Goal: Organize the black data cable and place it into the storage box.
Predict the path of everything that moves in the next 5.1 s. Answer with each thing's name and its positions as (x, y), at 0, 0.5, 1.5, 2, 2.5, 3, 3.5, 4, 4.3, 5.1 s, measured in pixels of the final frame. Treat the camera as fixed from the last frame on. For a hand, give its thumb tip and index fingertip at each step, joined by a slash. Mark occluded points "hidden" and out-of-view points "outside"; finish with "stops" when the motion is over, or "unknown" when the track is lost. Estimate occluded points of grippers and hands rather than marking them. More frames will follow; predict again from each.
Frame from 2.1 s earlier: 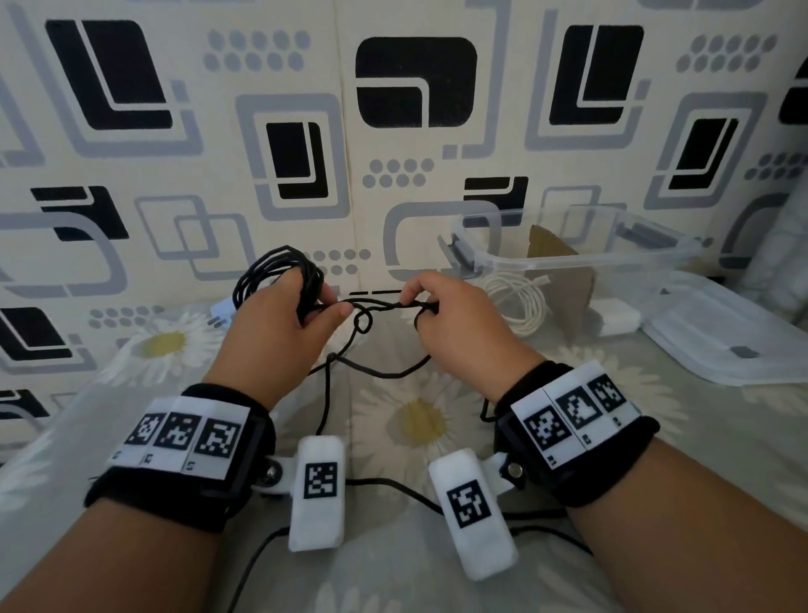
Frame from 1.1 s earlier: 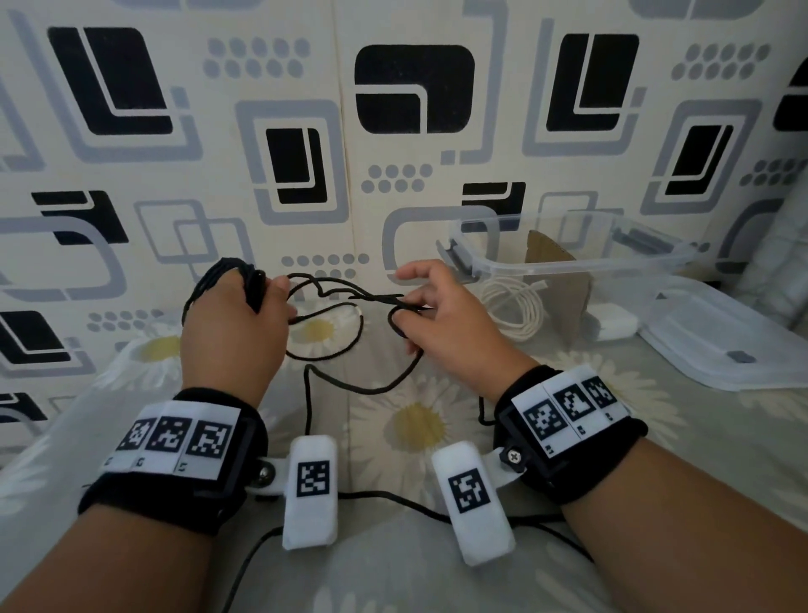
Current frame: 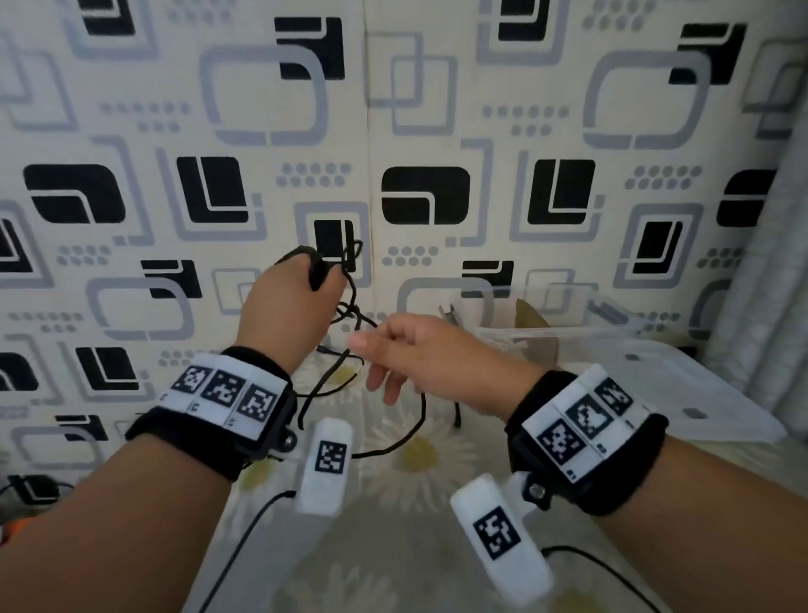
black data cable: (318, 270) (324, 271) (316, 235) (368, 244) (307, 233) (301, 265) (327, 313) (332, 273) (318, 288) (329, 296)
left hand: (336, 261)/(320, 291) (354, 274)/(331, 297) (348, 228)/(336, 270) (401, 243)/(378, 279) (340, 217)/(334, 245) (338, 263)/(299, 293) (361, 321)/(313, 335) (370, 266)/(317, 302) (352, 279)/(299, 317) (376, 290)/(315, 318)
right hand: (346, 335)/(365, 361) (468, 304)/(469, 295) (441, 292)/(432, 282) (360, 341)/(388, 313) (402, 311)/(388, 292) (517, 242)/(519, 232) (555, 300)/(511, 316) (488, 407)/(514, 371) (540, 311)/(521, 311) (455, 311)/(452, 333)

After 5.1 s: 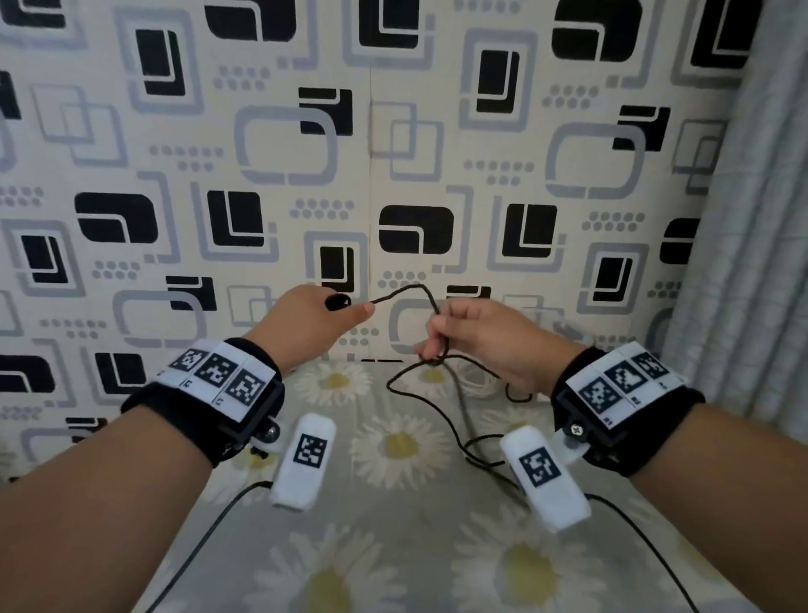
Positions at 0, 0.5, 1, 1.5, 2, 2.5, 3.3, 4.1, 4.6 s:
black data cable: (337, 302) (375, 350) (377, 322) (355, 294) (322, 294) (359, 296) (383, 374) (351, 340) (347, 339)
left hand: (373, 300)/(326, 319) (410, 351)/(367, 376) (361, 257)/(342, 305) (313, 230)/(323, 260) (296, 245)/(318, 253) (378, 298)/(383, 308) (415, 382)/(392, 401) (336, 292)/(338, 331) (333, 291)/(337, 329)
right hand: (433, 317)/(430, 333) (474, 286)/(459, 305) (427, 322)/(434, 354) (402, 397)/(415, 377) (390, 400)/(368, 387) (394, 387)/(371, 392) (426, 354)/(406, 353) (450, 345)/(437, 367) (394, 384)/(403, 358)

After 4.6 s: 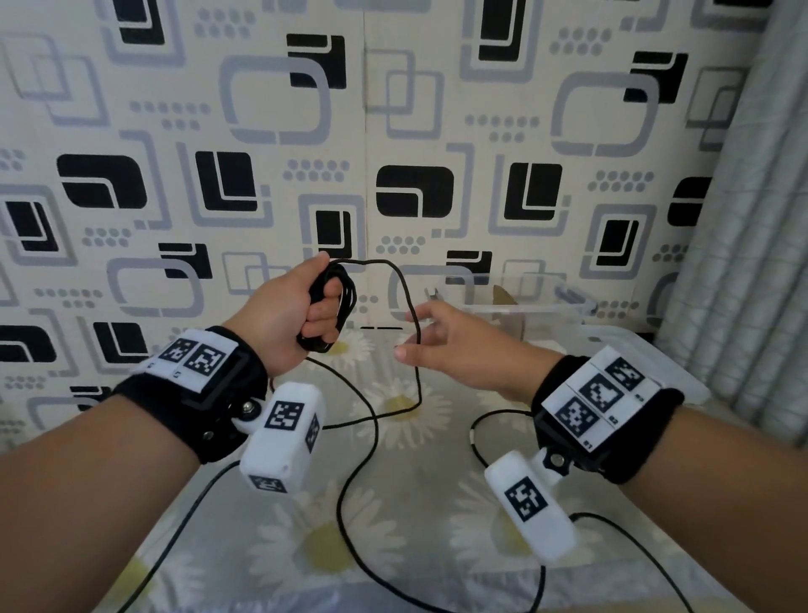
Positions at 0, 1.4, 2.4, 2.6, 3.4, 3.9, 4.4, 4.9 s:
black data cable: (343, 301) (323, 265) (346, 262) (354, 269) (324, 270) (294, 280) (269, 289) (354, 302)
left hand: (328, 252)/(333, 290) (268, 214)/(286, 234) (367, 274)/(357, 288) (376, 292)/(360, 306) (351, 309)/(332, 304) (314, 306)/(303, 306) (290, 318)/(276, 325) (375, 307)/(356, 328)
right hand: (392, 346)/(402, 321) (373, 346)/(360, 346) (368, 334)/(378, 323) (384, 333)/(392, 322) (398, 370)/(397, 369) (414, 411)/(382, 366) (405, 360)/(386, 356) (400, 306)/(434, 290)

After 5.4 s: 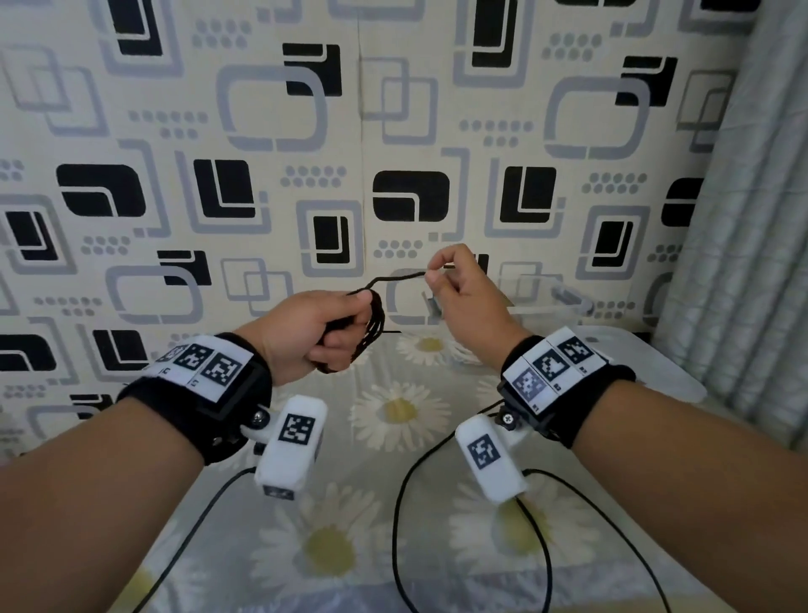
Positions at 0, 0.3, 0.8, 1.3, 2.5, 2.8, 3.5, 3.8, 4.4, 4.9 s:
black data cable: (374, 321) (371, 315) (377, 305) (348, 263) (340, 286) (355, 297) (366, 333) (368, 335) (378, 343) (368, 333)
left hand: (371, 291)/(358, 317) (354, 269)/(353, 296) (346, 252)/(350, 278) (300, 207)/(305, 232) (358, 283)/(356, 300) (375, 296)/(372, 321) (392, 389)/(386, 344) (378, 381)/(387, 352) (418, 347)/(383, 369) (366, 292)/(359, 333)
right hand: (430, 268)/(430, 272) (413, 295)/(413, 304) (399, 308)/(396, 315) (406, 334)/(402, 330) (392, 343)/(379, 346) (385, 324)/(388, 337) (382, 333)/(403, 325) (381, 335)/(404, 323) (383, 342)/(402, 329) (397, 363)/(393, 342)

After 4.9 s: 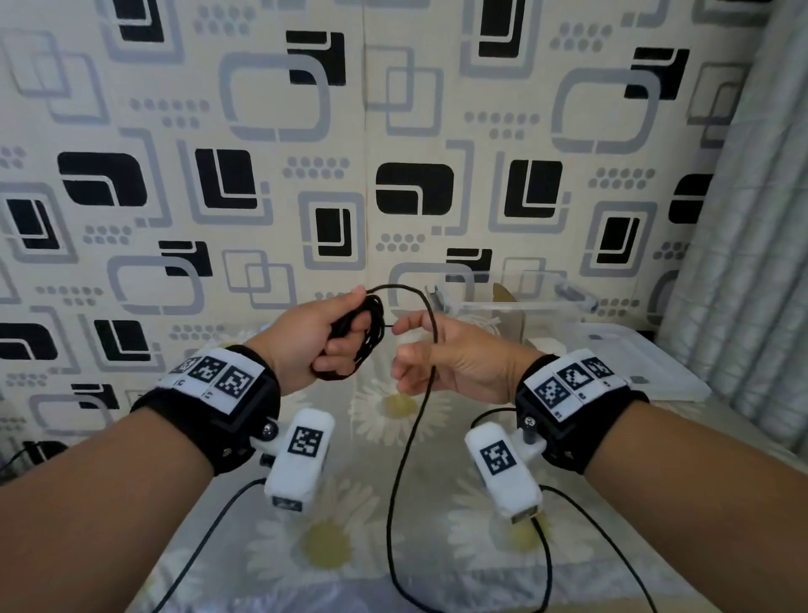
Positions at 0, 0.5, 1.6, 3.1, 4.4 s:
black data cable: (369, 326) (336, 320) (337, 293) (371, 352) (368, 318)
left hand: (367, 285)/(360, 325) (315, 270)/(316, 304) (298, 232)/(308, 267) (409, 392)/(382, 372) (385, 308)/(351, 333)
right hand: (397, 357)/(393, 335) (414, 331)/(406, 344) (341, 373)/(345, 398) (370, 368)/(393, 351) (442, 266)/(442, 290)

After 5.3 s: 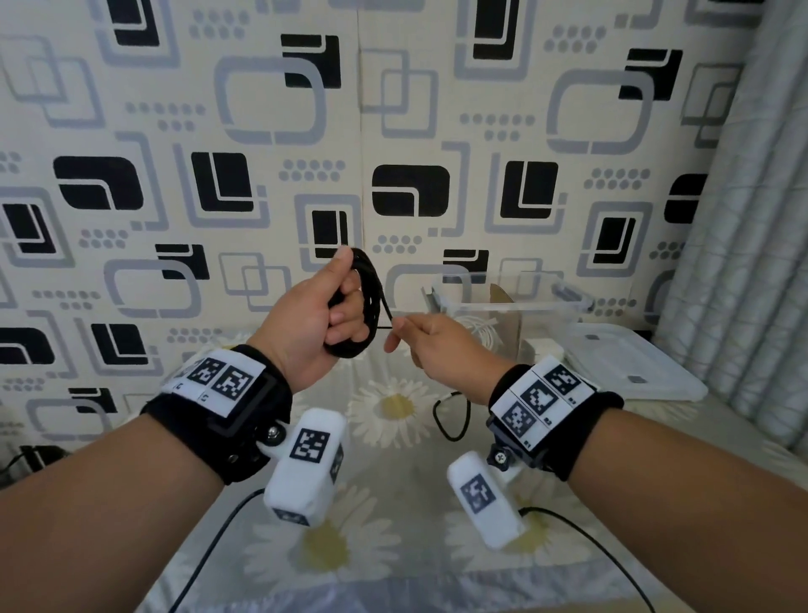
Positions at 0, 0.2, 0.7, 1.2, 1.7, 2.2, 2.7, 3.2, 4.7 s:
black data cable: (367, 301) (354, 281) (342, 265) (335, 282) (335, 268) (368, 315) (349, 327) (394, 342) (365, 317)
left hand: (345, 246)/(349, 290) (326, 225)/(330, 264) (296, 204)/(310, 241) (342, 243)/(340, 261) (364, 275)/(359, 288) (389, 322)/(378, 347) (369, 288)/(356, 333) (400, 317)/(390, 346) (330, 289)/(350, 306)
right hand: (395, 312)/(388, 348) (407, 306)/(398, 318) (381, 329)/(375, 357) (357, 351)/(367, 367) (377, 346)/(367, 328) (384, 336)/(389, 330) (398, 325)/(399, 341) (399, 289)/(393, 316) (414, 303)/(407, 308)

